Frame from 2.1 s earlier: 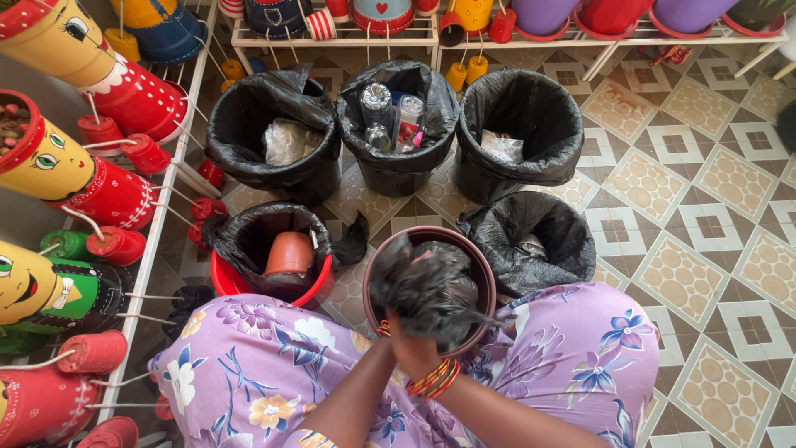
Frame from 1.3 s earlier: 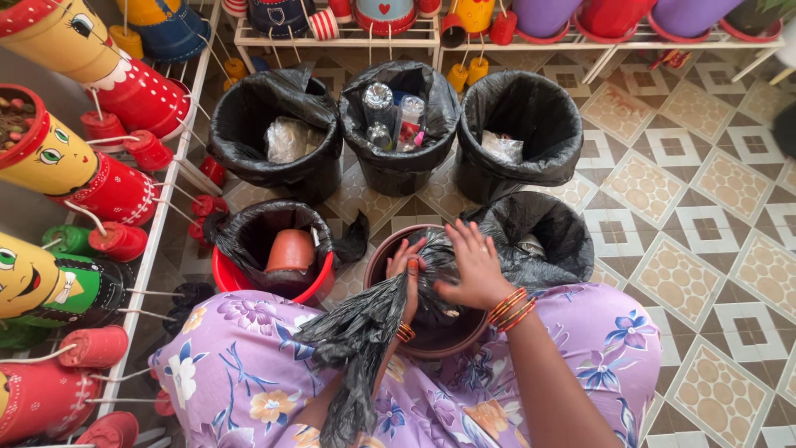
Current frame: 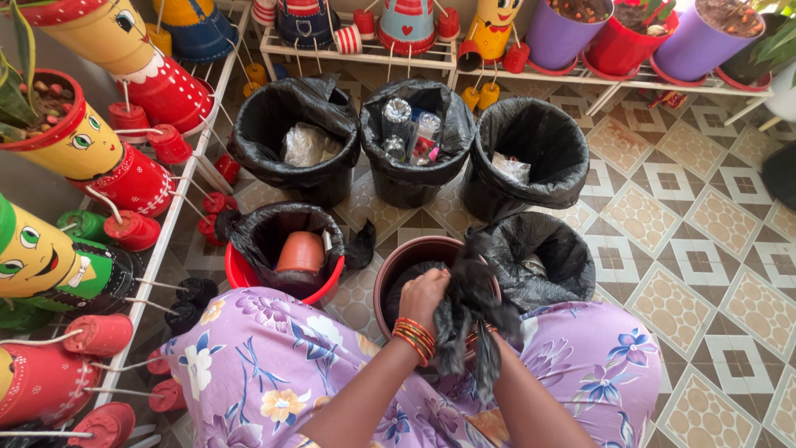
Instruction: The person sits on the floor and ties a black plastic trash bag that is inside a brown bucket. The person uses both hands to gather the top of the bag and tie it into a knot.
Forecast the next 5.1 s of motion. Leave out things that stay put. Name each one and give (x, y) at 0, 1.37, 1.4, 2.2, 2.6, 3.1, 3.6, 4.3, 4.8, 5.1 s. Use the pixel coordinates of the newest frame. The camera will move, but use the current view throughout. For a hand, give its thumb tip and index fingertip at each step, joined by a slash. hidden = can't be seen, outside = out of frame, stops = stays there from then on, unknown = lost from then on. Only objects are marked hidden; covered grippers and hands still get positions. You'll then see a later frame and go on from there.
black plastic trash bag: (460, 305) (442, 279) (442, 281) (440, 321) (448, 312) (441, 325) (429, 322) (406, 321) (418, 305) (450, 282)
left hand: (445, 281)/(448, 278) (432, 296)/(411, 249) (431, 296)/(410, 251) (449, 286)/(447, 259) (446, 286)/(450, 261) (444, 285)/(448, 255) (458, 296)/(441, 255) (438, 278)/(436, 271) (436, 272)/(436, 275) (441, 280)/(428, 251)
right hand: (443, 306)/(432, 289) (434, 295)/(428, 277) (428, 297)/(423, 278) (358, 355)/(354, 332) outside/(323, 409) (456, 284)/(453, 268) (441, 287)/(445, 278) (422, 288)/(427, 281) (409, 356)/(394, 331) (429, 303)/(424, 279)

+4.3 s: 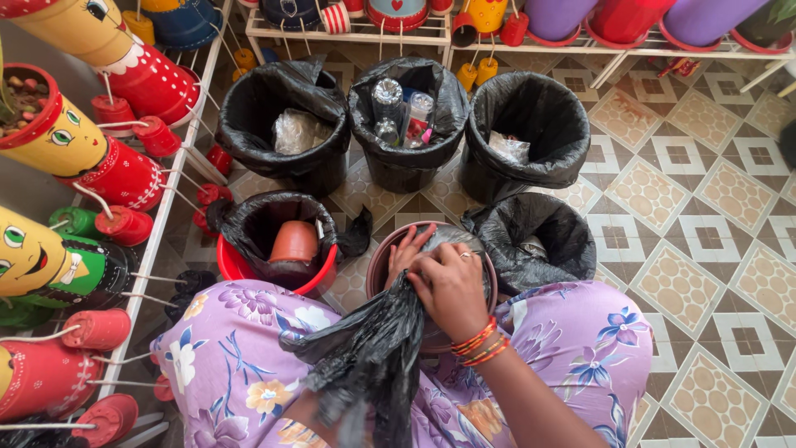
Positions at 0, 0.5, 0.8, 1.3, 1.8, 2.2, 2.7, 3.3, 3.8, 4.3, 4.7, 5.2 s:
black plastic trash bag: (400, 309) (415, 291) (446, 268) (433, 291) (441, 296) (450, 299) (453, 304) (444, 284) (439, 305) (432, 301) (437, 288) (440, 310)
left hand: (435, 264)/(434, 256) (434, 258)/(434, 260) (437, 266)/(424, 236) (428, 265)/(430, 252) (442, 286)/(440, 266) (445, 294)/(440, 275) (446, 291)/(445, 273) (429, 270)/(437, 260) (424, 267)/(429, 255) (428, 274)/(437, 253) (431, 272)/(431, 261) (431, 262)/(435, 255)
right hand: (414, 275)/(419, 268) (404, 343)/(390, 318) (426, 289)/(421, 265) (435, 295)/(425, 252) (450, 290)/(450, 260) (458, 283)/(457, 270) (461, 283)/(463, 285) (486, 270)/(493, 268) (438, 273)/(410, 248) (443, 269)/(436, 255) (443, 266)/(444, 275) (439, 262)/(441, 276)

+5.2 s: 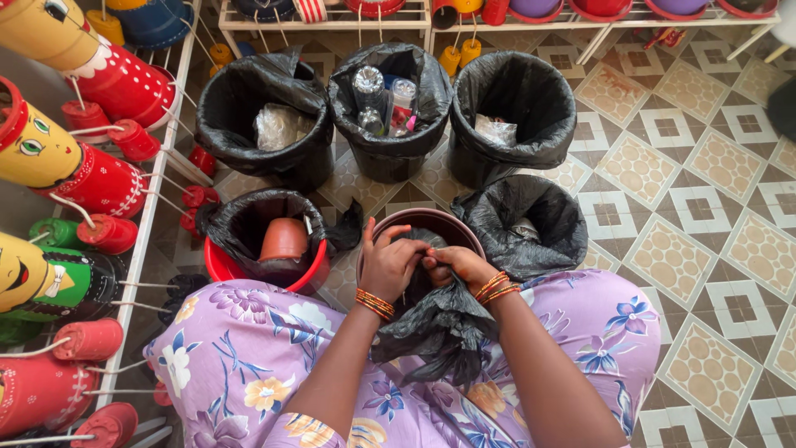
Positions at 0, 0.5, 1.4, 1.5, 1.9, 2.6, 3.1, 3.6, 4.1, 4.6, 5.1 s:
black plastic trash bag: (433, 304) (432, 270) (426, 289) (431, 292) (438, 289) (420, 273) (433, 269) (426, 270) (420, 279) (432, 293) (419, 286)
right hand: (429, 254)/(432, 268) (483, 242)/(499, 247) (428, 254)/(431, 269) (430, 253)/(434, 271) (420, 265)/(432, 284) (429, 243)/(447, 263) (464, 225)/(466, 262) (450, 244)/(442, 216) (428, 258)/(435, 262) (432, 254)/(439, 275) (429, 250)/(424, 242)

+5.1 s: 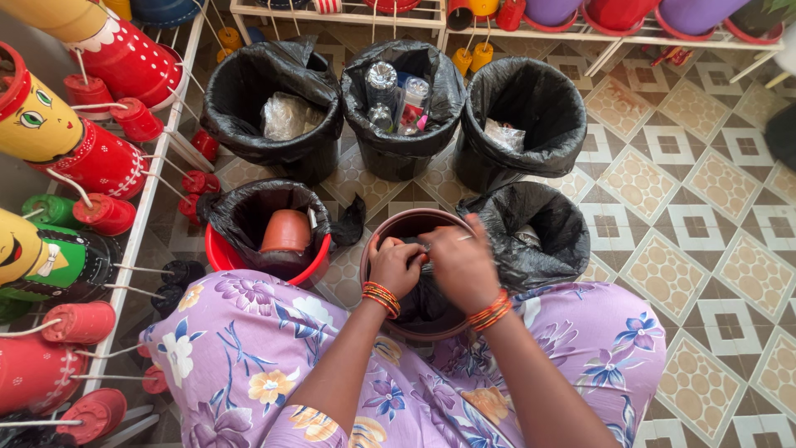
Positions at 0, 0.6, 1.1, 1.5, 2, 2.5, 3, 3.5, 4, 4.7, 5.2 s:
black plastic trash bag: (425, 286) (434, 286) (438, 278) (422, 301) (427, 287) (436, 304) (434, 265) (421, 292) (425, 290) (428, 275) (422, 287)
right hand: (440, 250)/(435, 242) (439, 255)/(440, 268) (460, 251)/(468, 269) (426, 265)/(417, 245) (433, 261)/(443, 262) (434, 261)/(431, 275) (477, 222)/(478, 222) (427, 269)/(422, 253) (432, 262)/(431, 275) (450, 238)/(444, 234) (432, 261)/(436, 258)

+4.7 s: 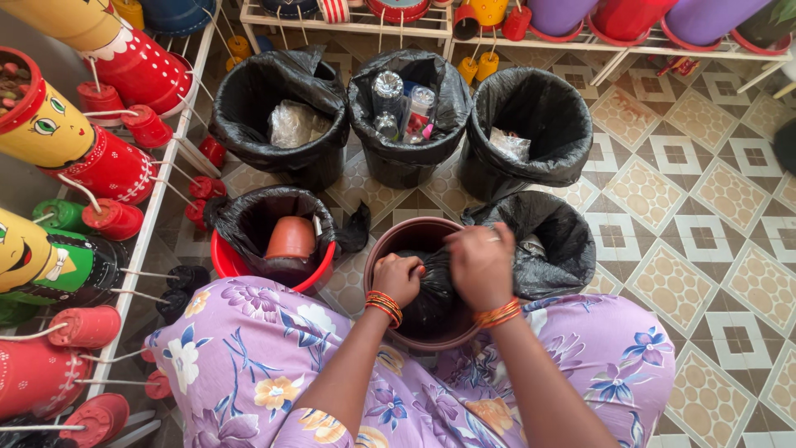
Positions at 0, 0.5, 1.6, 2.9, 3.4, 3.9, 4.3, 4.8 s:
black plastic trash bag: (433, 284) (427, 296) (423, 299) (432, 285) (421, 299) (431, 305) (427, 293) (424, 300)
left hand: (420, 270)/(420, 272) (423, 266)/(424, 265) (422, 264)/(420, 267) (422, 266)/(418, 271) (419, 267)/(418, 271) (432, 283)/(431, 271) (423, 277)/(425, 276) (419, 281)/(417, 281)
right hand: (455, 248)/(450, 243) (437, 270)/(441, 267) (427, 266)/(422, 253) (462, 250)/(476, 246) (429, 267)/(424, 254) (438, 274)/(443, 292) (438, 270)/(439, 253) (427, 279)/(434, 282)

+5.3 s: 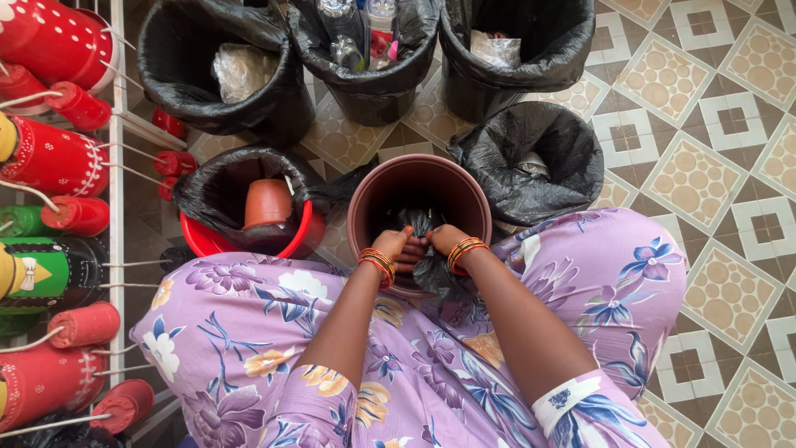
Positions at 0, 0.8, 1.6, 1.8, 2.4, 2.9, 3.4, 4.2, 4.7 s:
black plastic trash bag: (424, 254) (412, 260) (405, 240) (405, 243) (410, 244) (408, 252) (414, 249) (417, 248) (420, 243)
left hand: (410, 228)/(421, 243) (408, 247)/(402, 247) (380, 229)/(373, 229) (385, 220)/(380, 221) (401, 219)/(401, 219) (415, 229)/(413, 229) (411, 222)/(414, 221) (407, 225)/(403, 181) (415, 223)/(420, 201)
right hand: (426, 236)/(428, 242) (411, 250)/(421, 251) (428, 217)/(433, 221) (423, 221)/(429, 225) (429, 225)/(421, 225) (420, 236)/(419, 228) (422, 229)/(418, 227) (429, 224)/(411, 210) (420, 225)/(422, 217)

